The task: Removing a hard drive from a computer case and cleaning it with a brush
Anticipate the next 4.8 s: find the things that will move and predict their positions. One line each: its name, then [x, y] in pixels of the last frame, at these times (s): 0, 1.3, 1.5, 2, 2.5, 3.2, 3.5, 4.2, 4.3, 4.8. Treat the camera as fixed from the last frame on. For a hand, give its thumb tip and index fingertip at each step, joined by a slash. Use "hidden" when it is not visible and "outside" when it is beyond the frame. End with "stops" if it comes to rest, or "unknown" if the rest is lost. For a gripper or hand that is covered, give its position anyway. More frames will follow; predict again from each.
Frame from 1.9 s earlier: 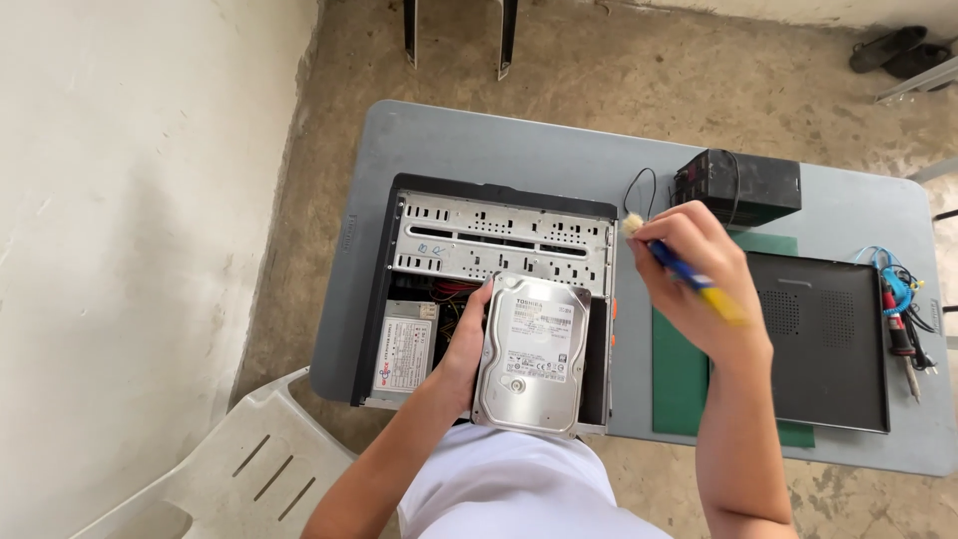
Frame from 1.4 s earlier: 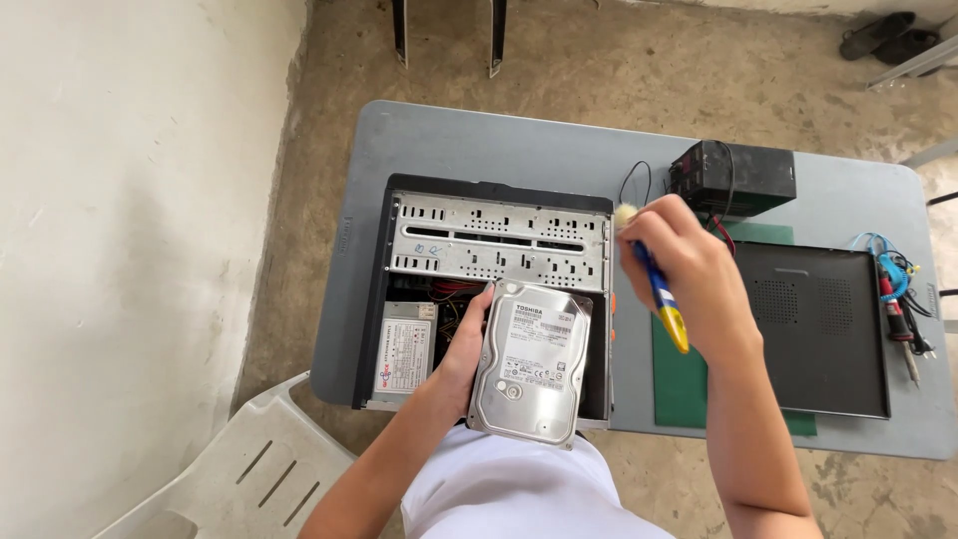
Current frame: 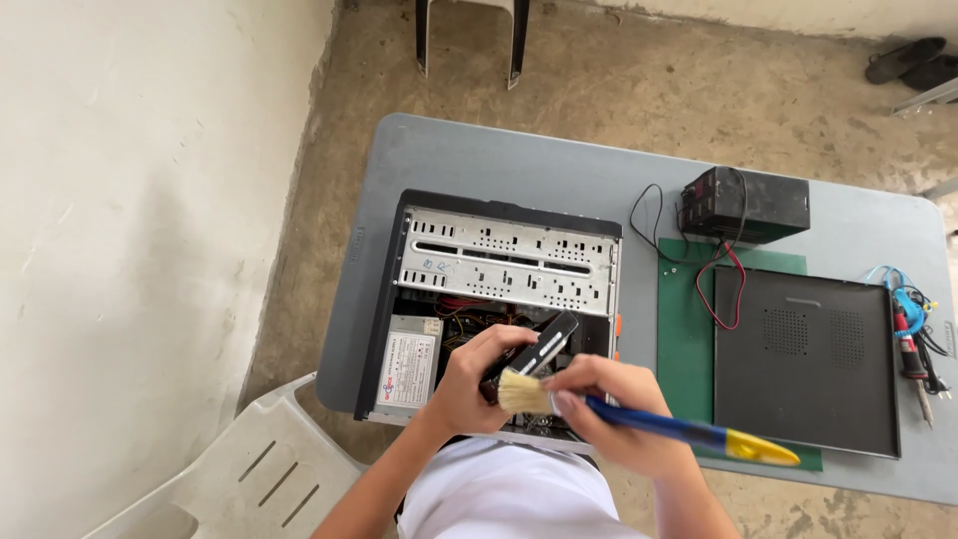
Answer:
silver and black hard drive: [536, 353] [531, 349] [534, 348] [538, 358] [534, 349] [516, 346] [527, 359] [519, 350] stops
blue and yellow paintbrush: [647, 421] [689, 363] [680, 396] [676, 381] [665, 383] [634, 389] [587, 409] [632, 409] [662, 409] [628, 419]
left hand: [528, 387]/[533, 343] [530, 372]/[538, 340] [531, 377]/[545, 344] [520, 396]/[547, 361] [518, 391]/[540, 358] [468, 306]/[493, 286] [481, 327]/[500, 340] [458, 314]/[505, 302] [454, 310]/[493, 298] [441, 306]/[500, 285]
right hand: [564, 390]/[555, 389] [640, 311]/[641, 322] [609, 346]/[595, 341] [643, 325]/[635, 329] [641, 325]/[630, 324] [603, 326]/[600, 312] [537, 368]/[542, 359] [582, 359]/[585, 370] [620, 348]/[623, 355] [586, 366]/[594, 384]

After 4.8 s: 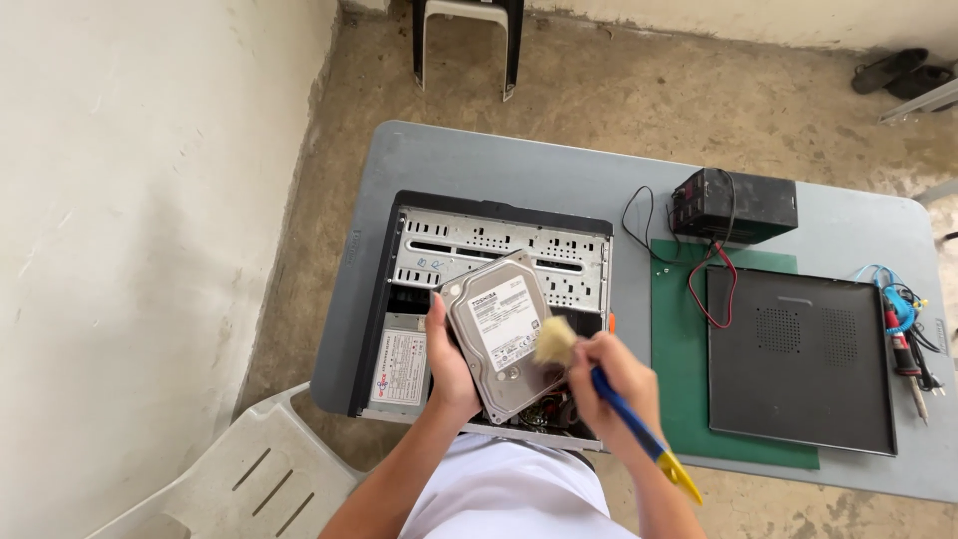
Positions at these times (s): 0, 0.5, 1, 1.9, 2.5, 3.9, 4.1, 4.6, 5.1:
silver and black hard drive: [507, 335] [504, 327] [500, 318] [497, 321] [500, 343] [514, 324] [529, 337] [508, 391] [521, 392]
blue and yellow paintbrush: [617, 404] [608, 416] [587, 446] [674, 397] [689, 396] [609, 348] [606, 355] [565, 383] [657, 422]
left hand: [432, 296]/[491, 277] [430, 288]/[484, 271] [426, 294]/[479, 281] [435, 303]/[485, 294] [490, 273]/[512, 285] [466, 264]/[508, 268] [495, 276]/[530, 258] [470, 287]/[515, 319] [512, 286]/[533, 318]
right hand: [576, 353]/[583, 371] [549, 378]/[558, 393] [528, 405]/[529, 403] [625, 324]/[622, 334] [604, 365]/[595, 362] [576, 323]/[548, 348] [564, 334]/[548, 354] [535, 369]/[523, 398] [586, 422]/[592, 369]

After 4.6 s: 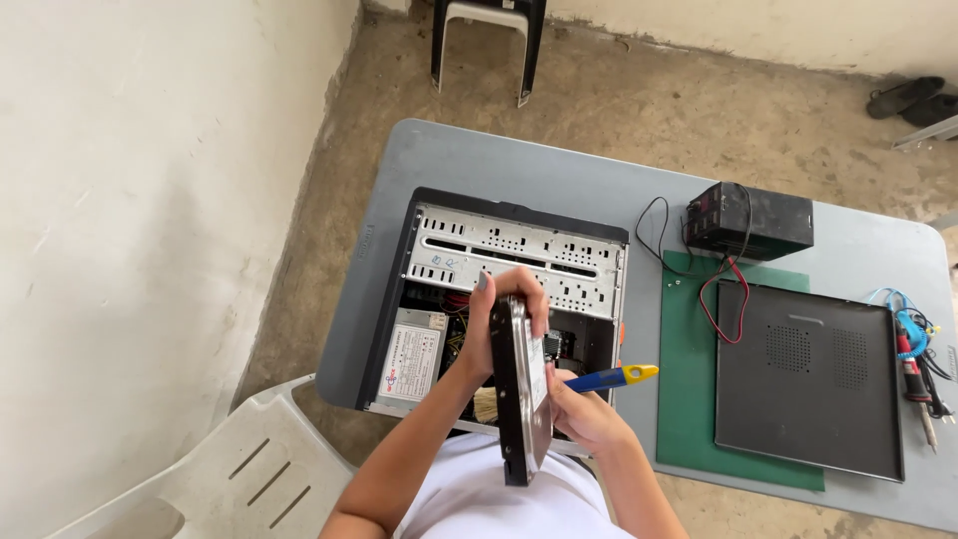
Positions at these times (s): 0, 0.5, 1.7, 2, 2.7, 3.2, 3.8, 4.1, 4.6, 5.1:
silver and black hard drive: [521, 389] [535, 390] [538, 363] [540, 369] [547, 387] [548, 391] [523, 342] [538, 318] [553, 354] [560, 351]
blue and yellow paintbrush: [576, 385] [680, 426] [646, 471] [689, 470] [669, 453] [686, 461] [636, 386] [622, 362] [652, 340] [597, 404]
left hand: [493, 280]/[534, 316] [533, 283]/[550, 317] [526, 277]/[543, 303] [527, 273]/[545, 301] [529, 288]/[546, 316] [523, 295]/[540, 323] [454, 252]/[491, 287] [473, 253]/[497, 300] [489, 297]/[535, 299] [509, 306]/[550, 321]
right hand: [546, 369]/[533, 398] [606, 422]/[614, 369] [580, 477]/[561, 441] [602, 468]/[593, 420] [614, 411]/[586, 399] [636, 429]/[607, 414] [607, 391]/[582, 357] [572, 352]/[575, 341] [637, 317]/[613, 336] [542, 389]/[547, 393]

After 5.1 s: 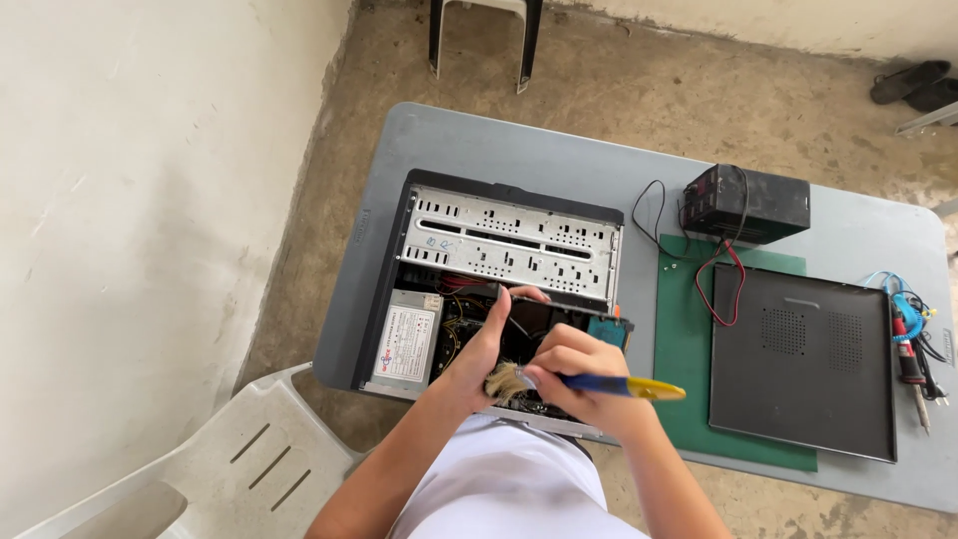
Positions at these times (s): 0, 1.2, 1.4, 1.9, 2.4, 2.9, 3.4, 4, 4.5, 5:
silver and black hard drive: [551, 332] [538, 331] [537, 338] [542, 331] [553, 324] [540, 323] [541, 316] [544, 311] [562, 326] [560, 324]
blue and yellow paintbrush: [587, 383] [601, 356] [632, 347] [621, 353] [611, 370] [632, 384] [654, 410] [614, 432] [644, 424] [601, 412]
left hand: [500, 289]/[541, 303] [493, 281]/[530, 289] [488, 283]/[526, 292] [491, 282]/[531, 293] [492, 275]/[528, 284] [472, 273]/[515, 277] [469, 301]/[505, 292] [460, 305]/[498, 291] [486, 310]/[529, 306] [482, 306]/[523, 302]
right hand: [531, 369]/[537, 373] [567, 301]/[579, 340] [580, 304]/[592, 347] [577, 301]/[593, 348] [570, 322]/[596, 364] [583, 340]/[614, 380] [606, 350]/[618, 399] [564, 373]/[588, 413] [576, 368]/[609, 410] [561, 364]/[578, 398]

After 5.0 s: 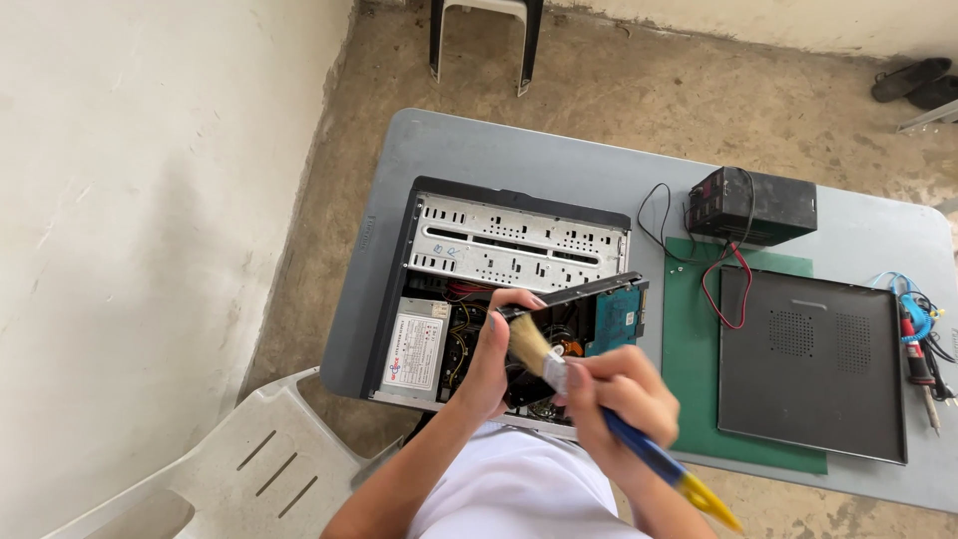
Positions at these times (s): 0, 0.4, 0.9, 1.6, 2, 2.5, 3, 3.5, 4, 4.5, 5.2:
silver and black hard drive: [572, 334] [562, 336] [560, 327] [558, 331] [548, 317] [546, 316] [555, 328] [574, 333] [518, 348] [533, 365] [534, 361]
blue and yellow paintbrush: [617, 425] [673, 404] [646, 399] [600, 431] [623, 425] [671, 411] [664, 417] [635, 430] [636, 390] [668, 404] [635, 430]
left hand: [494, 317]/[534, 312] [491, 328]/[527, 315] [490, 344]/[525, 322] [487, 321]/[522, 313] [478, 311]/[514, 302] [469, 340]/[502, 317] [474, 327]/[512, 316] [486, 333]/[531, 326] [502, 355]/[488, 329] [512, 365]/[522, 317] [491, 374]/[526, 314]
right hand: [575, 376]/[593, 410] [647, 341]/[649, 389] [602, 348]/[621, 398] [550, 381]/[593, 415] [565, 384]/[609, 415] [618, 366]/[633, 411] [617, 375]/[631, 403] [586, 374]/[602, 416] [609, 335]/[614, 380] [653, 342]/[653, 388] [626, 369]/[623, 421]

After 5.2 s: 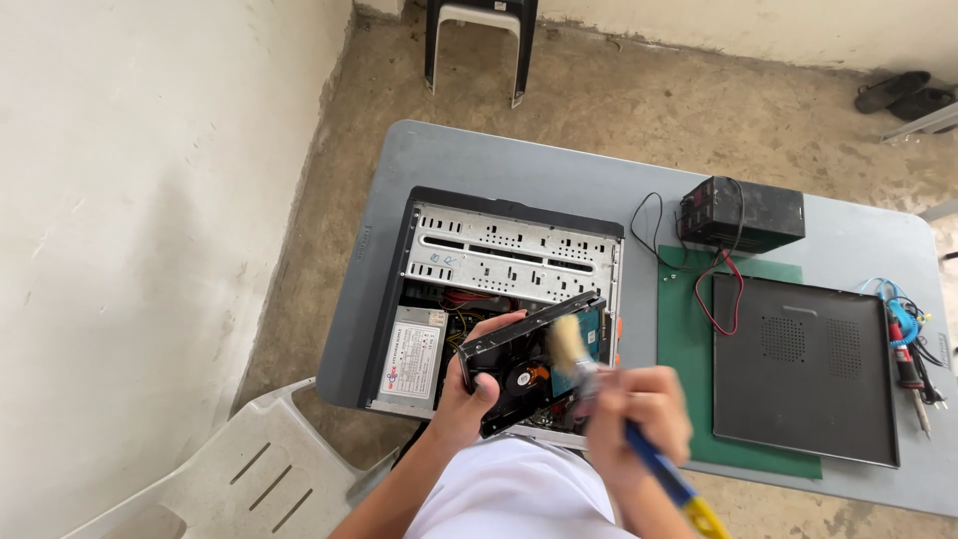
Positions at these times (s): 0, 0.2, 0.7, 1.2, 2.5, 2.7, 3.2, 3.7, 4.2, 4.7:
silver and black hard drive: [531, 365] [549, 363] [527, 356] [508, 347] [507, 371] [506, 367] [503, 361] [497, 362] [516, 360] [498, 358]
blue and yellow paintbrush: [632, 433] [624, 431] [648, 449] [652, 446] [645, 452] [639, 452] [633, 457] [637, 443] [639, 415] [600, 411]
left hand: [489, 378]/[523, 319] [480, 373]/[537, 325] [481, 374]/[521, 315] [458, 337]/[492, 299] [457, 363]/[494, 323] [454, 356]/[490, 320] [449, 341]/[488, 309] [452, 331]/[487, 307] [479, 346]/[506, 308] [458, 385]/[483, 311]
right hand: [622, 372]/[619, 424] [582, 387]/[597, 426] [603, 386]/[634, 438] [611, 392]/[625, 436] [600, 411]/[596, 416] [596, 408]/[598, 420] [585, 420]/[585, 436] [586, 399]/[580, 408] [593, 372]/[583, 380] [567, 389]/[564, 392]

